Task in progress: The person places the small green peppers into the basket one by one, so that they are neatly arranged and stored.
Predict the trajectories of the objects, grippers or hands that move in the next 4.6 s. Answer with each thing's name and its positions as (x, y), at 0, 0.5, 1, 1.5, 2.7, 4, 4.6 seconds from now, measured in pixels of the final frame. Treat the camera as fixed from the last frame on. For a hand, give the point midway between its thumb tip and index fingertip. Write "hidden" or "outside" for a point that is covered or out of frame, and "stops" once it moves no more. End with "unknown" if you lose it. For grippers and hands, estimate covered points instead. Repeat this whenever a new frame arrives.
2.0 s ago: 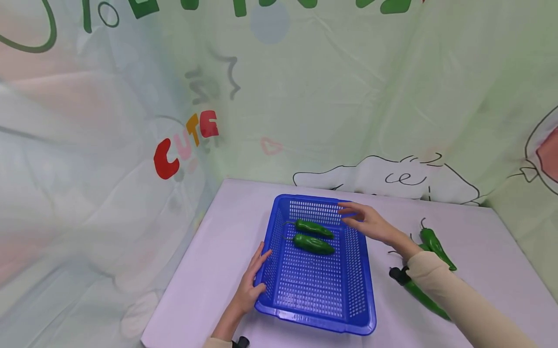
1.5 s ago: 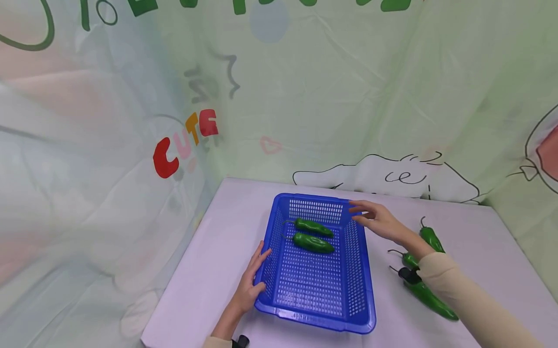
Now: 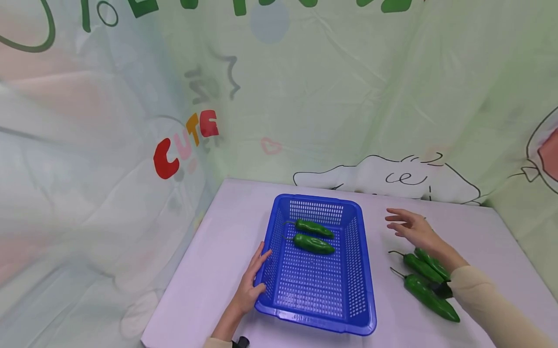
right hand: (399, 216) (421, 219) (436, 226) (447, 231) (452, 246) (463, 247) (465, 243)

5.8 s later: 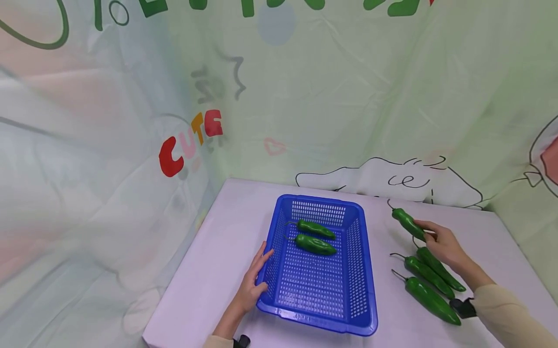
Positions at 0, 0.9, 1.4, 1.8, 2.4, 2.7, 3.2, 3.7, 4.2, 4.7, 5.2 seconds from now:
small green pepper: (409, 224) (379, 217) (362, 215) (346, 216) (325, 220) (317, 220) (309, 218) (304, 228) (304, 238) (307, 247) (308, 249)
right hand: (432, 229) (403, 220) (386, 218) (368, 219) (348, 223) (340, 223) (332, 220) (327, 228) (325, 237) (328, 244) (328, 247)

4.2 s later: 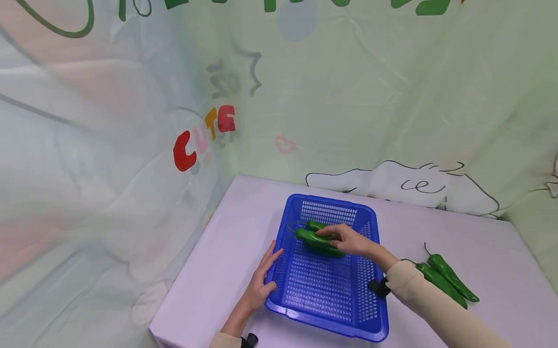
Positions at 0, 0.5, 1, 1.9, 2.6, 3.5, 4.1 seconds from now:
small green pepper: (315, 240) (318, 249) (318, 251) (322, 265) stops
right hand: (336, 239) (338, 246) (338, 249) (343, 235) (356, 222) (404, 223) (432, 237)

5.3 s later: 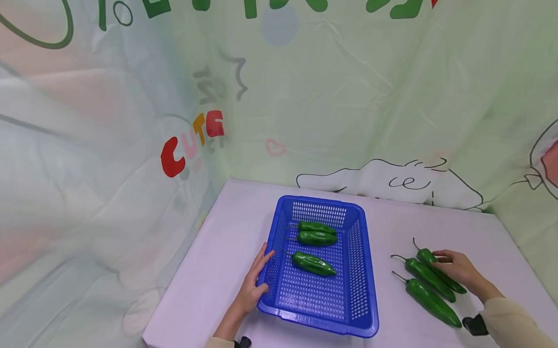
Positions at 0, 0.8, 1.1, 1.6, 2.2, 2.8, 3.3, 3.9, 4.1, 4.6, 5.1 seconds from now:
plump green pepper: (439, 269) (439, 268) (437, 265) (430, 256) (412, 238) (386, 222) (349, 214) (318, 222) (311, 231) (306, 258) (307, 270)
right hand: (445, 258) (445, 259) (444, 255) (437, 245) (419, 229) (394, 214) (361, 209) (333, 219) (327, 228) (319, 253) (317, 266)

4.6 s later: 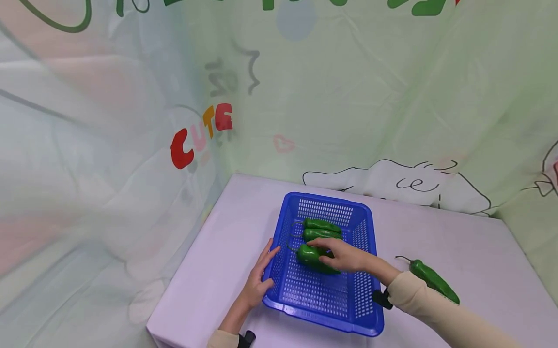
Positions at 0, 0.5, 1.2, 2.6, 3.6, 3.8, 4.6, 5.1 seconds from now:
small green pepper: (323, 268) (323, 268) (323, 268) (309, 246) (318, 247) stops
plump green pepper: (314, 256) (314, 267) (315, 270) (320, 272) stops
right hand: (326, 251) (323, 264) (323, 266) (323, 257) (370, 224) (383, 224) (426, 245) (431, 256)

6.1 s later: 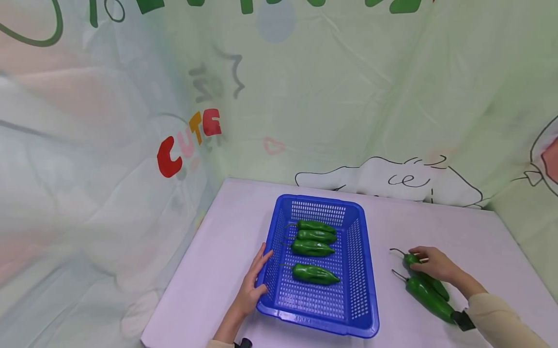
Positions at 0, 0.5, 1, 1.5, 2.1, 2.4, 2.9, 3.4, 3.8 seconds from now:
long curved green pepper: (427, 275) (420, 266) (410, 256) (397, 253) (382, 248) (370, 243) (346, 243) (325, 251) (312, 261)
right hand: (422, 258) (417, 249) (407, 238) (393, 233) (381, 225) (371, 223) (348, 224) (328, 239) (313, 251)

